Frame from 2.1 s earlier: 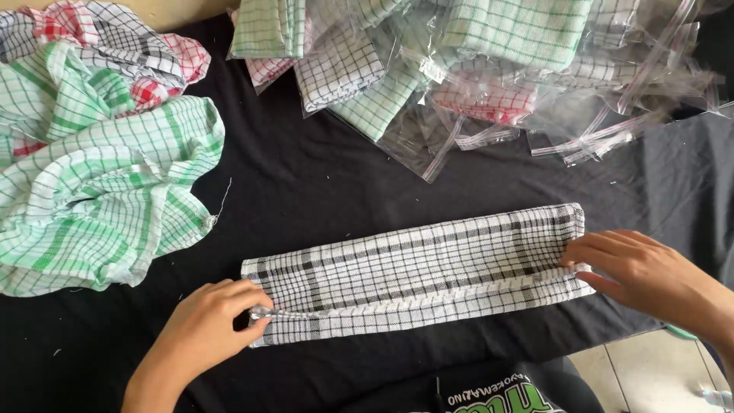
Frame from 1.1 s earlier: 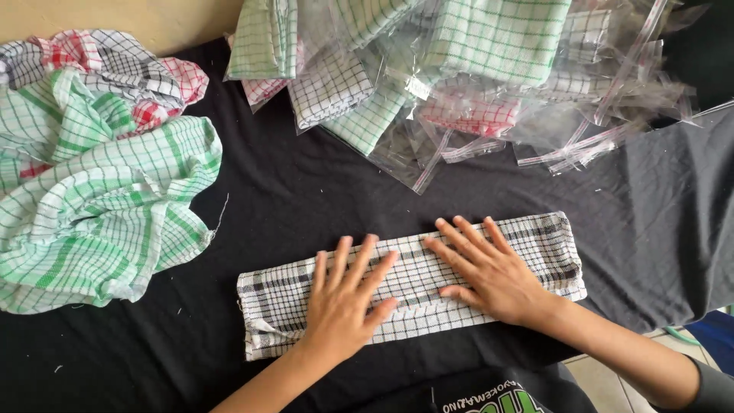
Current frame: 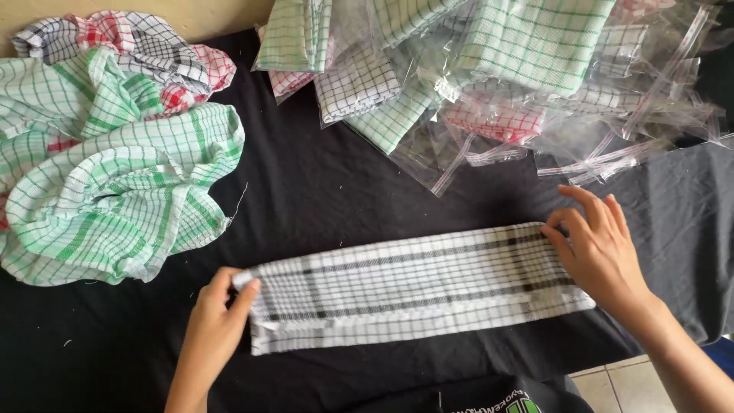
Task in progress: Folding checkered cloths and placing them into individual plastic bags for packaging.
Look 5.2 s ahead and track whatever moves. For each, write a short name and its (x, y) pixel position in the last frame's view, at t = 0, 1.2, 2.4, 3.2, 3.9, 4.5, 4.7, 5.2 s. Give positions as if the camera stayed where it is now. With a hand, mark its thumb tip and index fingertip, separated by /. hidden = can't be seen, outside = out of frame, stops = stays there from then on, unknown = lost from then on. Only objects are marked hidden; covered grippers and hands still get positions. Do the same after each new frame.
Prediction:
black-and-white checkered cloth: (415, 288) (405, 260) (412, 262) (406, 261) (429, 254) stops
left hand: (257, 282)/(257, 288) (402, 237)/(407, 204) (436, 275)/(428, 221) (352, 265)/(338, 229) (441, 264)/(441, 215) (468, 278)/(473, 225) stops
right hand: (548, 230)/(555, 222) (446, 251)/(438, 222) (440, 270)/(433, 222) (434, 288)/(424, 227) (463, 244)/(442, 225) (498, 183)/(503, 165) (542, 164)/(563, 133) (580, 151)/(576, 155)

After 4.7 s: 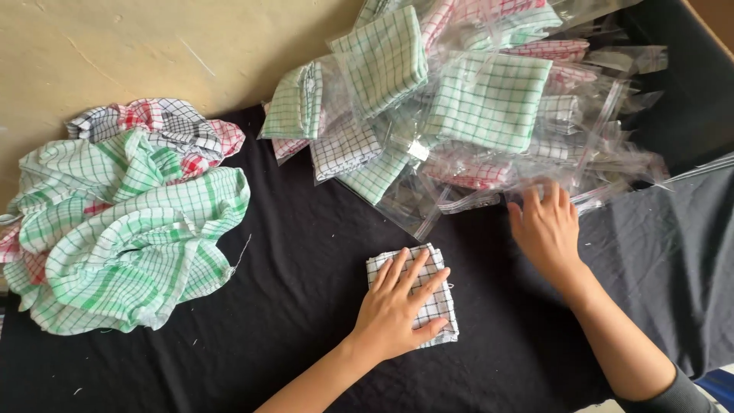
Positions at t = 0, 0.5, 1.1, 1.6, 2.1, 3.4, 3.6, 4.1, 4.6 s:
black-and-white checkered cloth: (413, 294) (413, 294) (413, 294) (413, 294) (413, 294) (415, 300) (417, 296) (422, 294) (428, 284)
clear plastic bag: hidden (579, 189) (589, 187) (569, 218) (408, 251) (324, 269) (324, 283) (319, 356) (298, 250)
left hand: (446, 318)/(447, 268) (446, 318)/(446, 269) (445, 317)/(444, 267) (444, 318)/(434, 259) (384, 256)/(389, 251) (331, 343)/(338, 323) (326, 347)/(327, 360) (323, 286)/(338, 286) (354, 243)/(328, 220)
right hand: (513, 209)/(527, 181) (548, 196)/(546, 199) (562, 180)/(580, 191) (543, 216)/(545, 213) (454, 308)/(441, 286) (436, 286)/(440, 259) (441, 282)/(439, 254) (442, 278)/(440, 249) (445, 267)/(450, 236)

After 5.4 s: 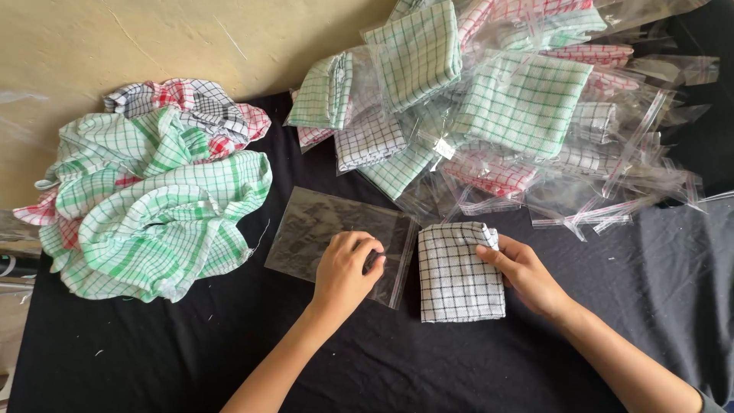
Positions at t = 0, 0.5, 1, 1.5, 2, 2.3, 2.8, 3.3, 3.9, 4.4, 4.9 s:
black-and-white checkered cloth: (461, 273) (460, 303) (462, 308) (473, 323) (467, 321) (470, 339) (473, 349) (468, 347) (455, 340) (448, 340) (467, 273)
clear plastic bag: (342, 247) (353, 267) (370, 294) (389, 316) (381, 314) (382, 313) (382, 314) (378, 314) (375, 306) (373, 301) (409, 202)
left hand: (380, 261)/(379, 254) (392, 272)/(395, 275) (424, 304)/(424, 307) (431, 259)/(432, 246) (438, 268)/(440, 264) (441, 270)/(442, 267) (458, 284)/(460, 283) (459, 293)/(461, 278) (441, 299)/(456, 279) (452, 313)/(463, 287) (401, 231)/(345, 188)
right hand: (479, 247)/(473, 255) (472, 268)/(457, 262) (467, 266)/(454, 256) (462, 284)/(453, 287) (464, 275)/(463, 266) (456, 292)/(454, 280) (454, 304)/(446, 278) (457, 310)/(447, 268) (463, 314)/(451, 270) (459, 313)/(450, 272) (495, 248)/(492, 234)

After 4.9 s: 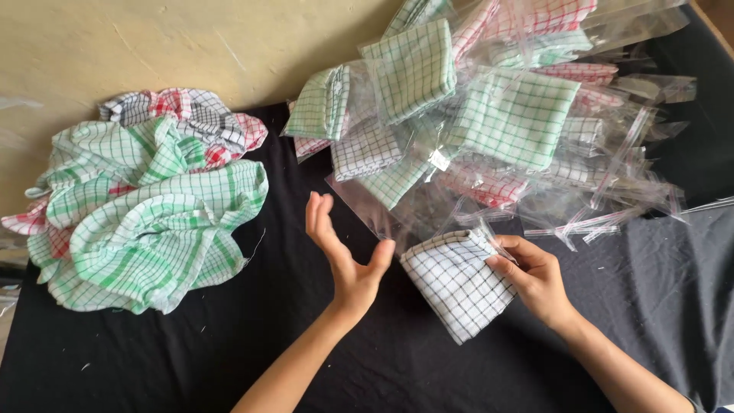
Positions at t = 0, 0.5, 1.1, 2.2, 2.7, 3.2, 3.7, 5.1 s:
black-and-white checkered cloth: (459, 283) (443, 283) (436, 262) (442, 248) (446, 252) (425, 298) (404, 303) (410, 343)
clear plastic bag: (401, 212) (389, 207) (369, 190) (446, 252) (458, 256) (437, 299) (407, 297) (416, 330)
left hand: (394, 243)/(338, 200) (425, 261)/(425, 229) (419, 255)/(414, 220) (469, 323)/(484, 268) (474, 317)/(488, 290) (403, 277)/(406, 240) (405, 317)/(387, 265) (374, 295)/(374, 269)
right hand: (486, 258)/(483, 244) (483, 263)/(475, 245) (467, 276)/(456, 263) (477, 278)/(469, 281) (482, 275)/(473, 287) (468, 298)/(446, 276) (439, 327)/(431, 275) (476, 310)/(438, 275)

